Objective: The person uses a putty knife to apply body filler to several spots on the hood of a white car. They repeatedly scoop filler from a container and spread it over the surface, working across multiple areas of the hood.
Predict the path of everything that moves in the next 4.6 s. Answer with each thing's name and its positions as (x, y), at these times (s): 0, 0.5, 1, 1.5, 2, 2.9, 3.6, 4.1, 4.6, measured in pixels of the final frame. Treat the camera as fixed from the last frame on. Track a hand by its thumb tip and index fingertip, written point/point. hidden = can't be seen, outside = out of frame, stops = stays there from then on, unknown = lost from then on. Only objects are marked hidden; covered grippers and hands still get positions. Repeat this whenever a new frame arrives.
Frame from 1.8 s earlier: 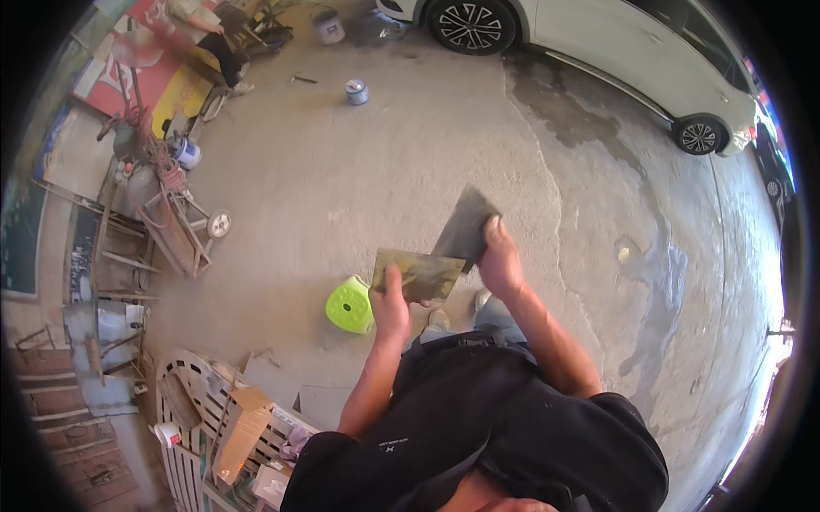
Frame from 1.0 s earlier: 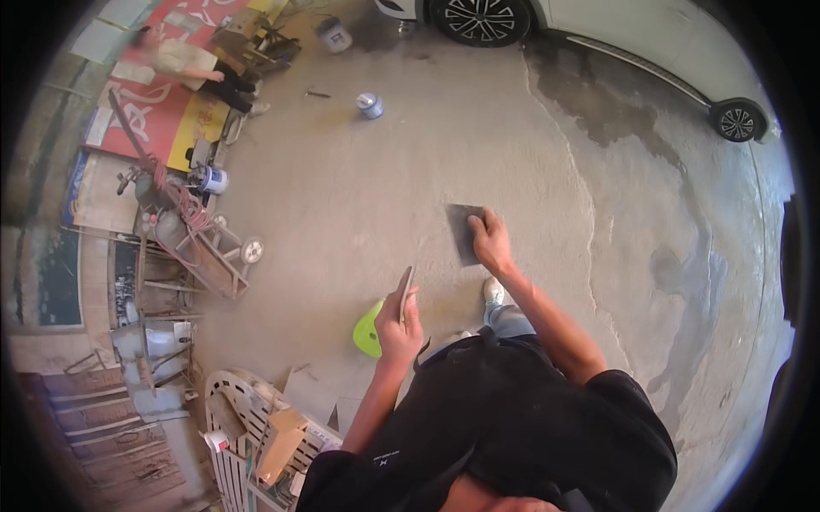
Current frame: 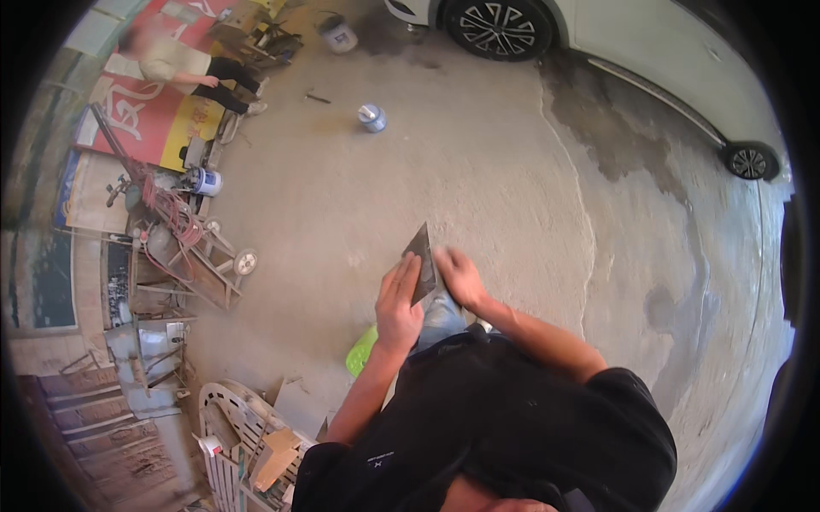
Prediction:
yellow-stained scraper with dark grip: (420, 260) (387, 211) (367, 171) (392, 142) (402, 103) (308, 70) (281, 46) (247, 60) (228, 68)
shiny steel scraper: (438, 271) (420, 203) (417, 180) (416, 104) (377, 107) (299, 96) (273, 73) (246, 79) (231, 89)
left hand: (413, 289)/(419, 260) (367, 237)/(382, 205) (373, 185)/(384, 189) (382, 141)/(400, 141) (373, 119)/(383, 116) (292, 103)/(300, 104) (276, 73)/(276, 71) (249, 79)/(251, 73) (232, 86)/(238, 82)
right hand: (437, 251)/(441, 258) (440, 214)/(422, 207) (427, 163)/(412, 148) (436, 92)/(438, 98) (400, 107)/(393, 122) (302, 68)/(310, 68) (273, 45)/(278, 46) (246, 56)/(249, 55) (225, 67)/(229, 65)

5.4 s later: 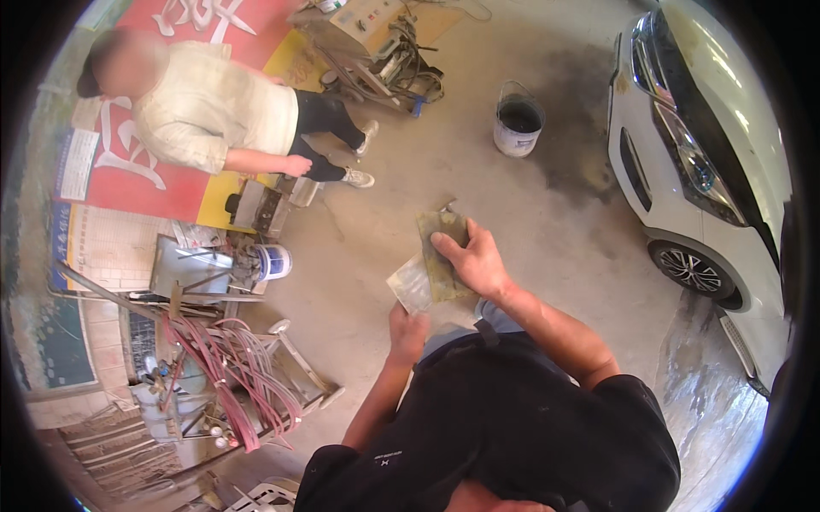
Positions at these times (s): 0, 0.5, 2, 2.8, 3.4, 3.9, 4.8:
yellow-stained scraper with dark grip: (443, 253) (445, 199) (407, 149) (432, 133) (430, 143) (360, 158) (418, 142)
shiny steel scraper: (411, 284) (421, 236) (391, 191) (399, 184) (384, 157) (378, 163) (373, 141)
left hand: (415, 302)/(421, 280) (440, 238)/(442, 235) (356, 155)/(415, 158) (400, 163)/(412, 172) (377, 169)/(384, 161) (370, 166)/(383, 167) (381, 147)/(390, 144)
right hand: (436, 237)/(438, 230) (440, 191)/(446, 179) (395, 151)/(405, 146) (443, 124)/(434, 133) (426, 152)/(423, 138) (367, 185)/(344, 167) (411, 123)/(420, 124)

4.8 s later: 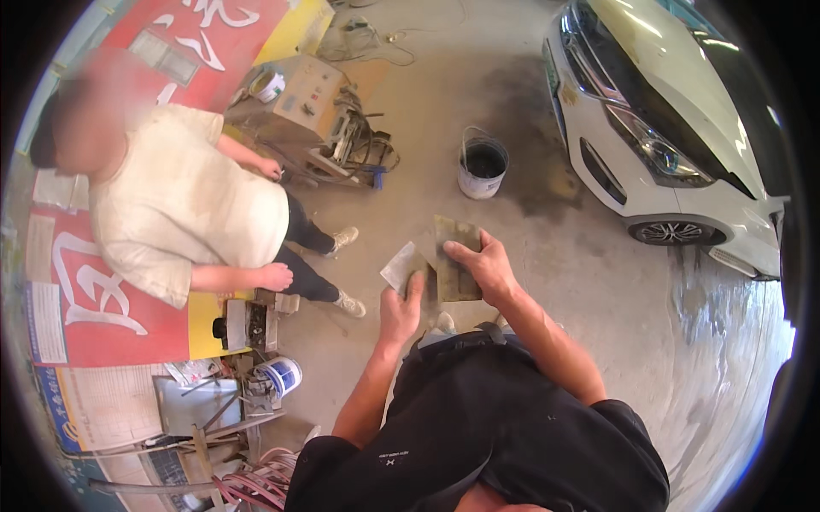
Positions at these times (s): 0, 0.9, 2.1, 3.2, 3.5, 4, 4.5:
yellow-stained scraper with dark grip: (457, 259) (474, 261) (449, 249) (484, 220) (477, 236) (442, 286) (475, 234)
shiny steel scraper: (405, 268) (471, 306) (461, 297) (447, 261) (434, 280) (452, 271) (417, 279)
left hand: (420, 275)/(421, 263) (464, 292)/(457, 292) (449, 268)/(447, 262) (410, 285)/(434, 241) (445, 295)/(442, 264) (422, 291)/(443, 294) (415, 282)/(430, 278)
right hand: (447, 242)/(449, 235) (474, 253)/(475, 243) (449, 250)/(452, 236) (476, 200)/(476, 197) (469, 217)/(469, 209) (438, 276)/(438, 266) (471, 214)/(466, 208)

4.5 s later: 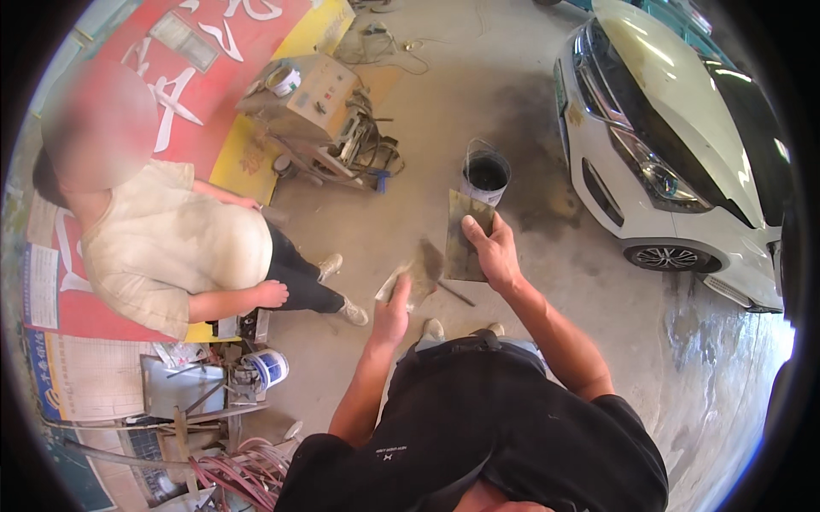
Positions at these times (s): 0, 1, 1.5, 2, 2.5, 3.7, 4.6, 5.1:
yellow-stained scraper with dark grip: (469, 237) (404, 261) (436, 223) (433, 221) (476, 242) (480, 176) (423, 104) (372, 87)
shiny steel scraper: (410, 275) (384, 280) (373, 278) (414, 276) (429, 235) (449, 217) (367, 102) (358, 98)
left hand: (408, 278)/(422, 275) (397, 303)/(385, 268) (379, 303)/(362, 268) (418, 288)/(412, 271) (439, 244)/(423, 216) (445, 215)/(448, 226) (363, 118)/(362, 102) (346, 98)/(354, 101)
right hand: (466, 216)/(463, 211) (422, 271)/(405, 260) (451, 251)/(430, 236) (436, 205)/(437, 206) (478, 226)/(479, 220) (474, 160)/(476, 166) (422, 93)/(419, 99) (368, 81)/(370, 90)

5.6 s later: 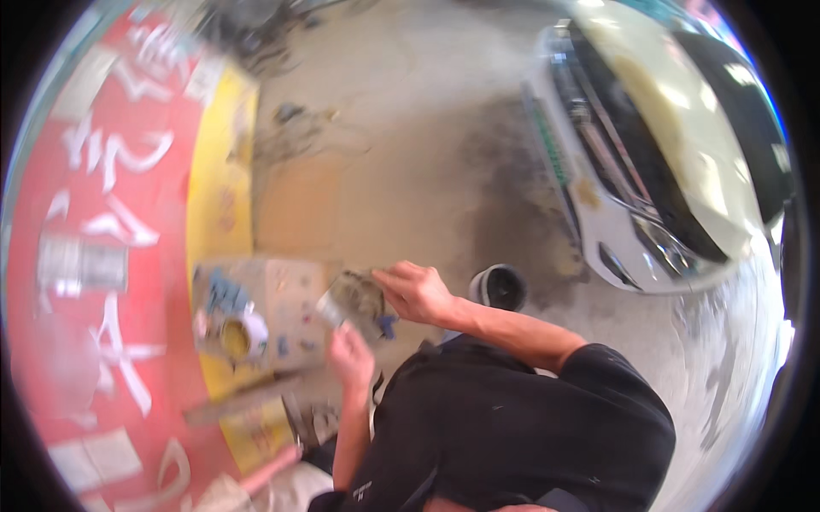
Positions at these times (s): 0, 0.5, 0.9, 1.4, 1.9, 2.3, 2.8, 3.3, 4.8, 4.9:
yellow-stained scraper with dark grip: (382, 282) (380, 224) (363, 244) (386, 271) (371, 290) (378, 256) (375, 303) (348, 257) (326, 298) (315, 339)
shiny steel scraper: (338, 314) (330, 316) (349, 308) (326, 328) (349, 325) (348, 319) (360, 342) (397, 340) (320, 359) (320, 364)
left hand: (350, 325)/(354, 338) (319, 330)/(327, 325) (339, 315)/(359, 314) (316, 334)/(334, 337) (334, 336)/(353, 341) (343, 332)/(355, 329) (331, 324)/(354, 322) (374, 313)/(378, 313) (303, 366)/(307, 365) (304, 372)/(308, 371)
right hand: (387, 291)/(376, 277) (383, 227)/(378, 222) (351, 234)/(331, 247) (387, 267)/(384, 261) (393, 293)/(377, 296) (378, 236)/(374, 245) (366, 286)/(368, 289) (347, 237)/(341, 242) (342, 296)/(327, 296) (332, 325)/(316, 331)

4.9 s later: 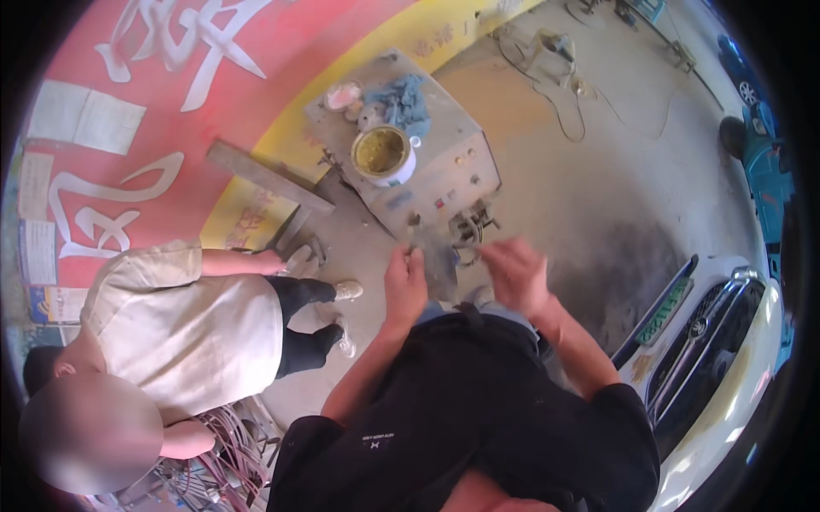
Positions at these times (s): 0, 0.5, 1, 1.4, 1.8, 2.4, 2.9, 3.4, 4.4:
yellow-stained scraper with dark grip: (471, 250) (465, 291) (437, 194) (434, 199) (457, 190) (453, 203) (430, 211) (446, 217) (489, 267)
shiny steel scraper: (436, 262) (409, 241) (405, 162) (395, 172) (416, 152) (422, 157) (412, 173) (437, 149) (475, 191)
round metal can lid: (342, 96) (342, 96) (342, 96) (342, 96) (342, 96) (345, 99) (346, 103) (330, 109) (383, 151)
left hand: (417, 253)/(414, 252) (389, 247)/(395, 236) (394, 198)/(353, 177) (404, 191)/(359, 164) (392, 196)/(354, 169) (331, 115)/(328, 119) (332, 113)/(334, 113) (326, 129)/(322, 123) (377, 186)/(381, 172)
right hand: (496, 259)/(484, 247) (452, 255)/(447, 268) (417, 165)/(415, 159) (409, 172)/(415, 172) (429, 155)/(447, 169) (431, 164)/(442, 183) (433, 181)/(424, 167) (441, 169)/(430, 191) (484, 218)/(473, 235)

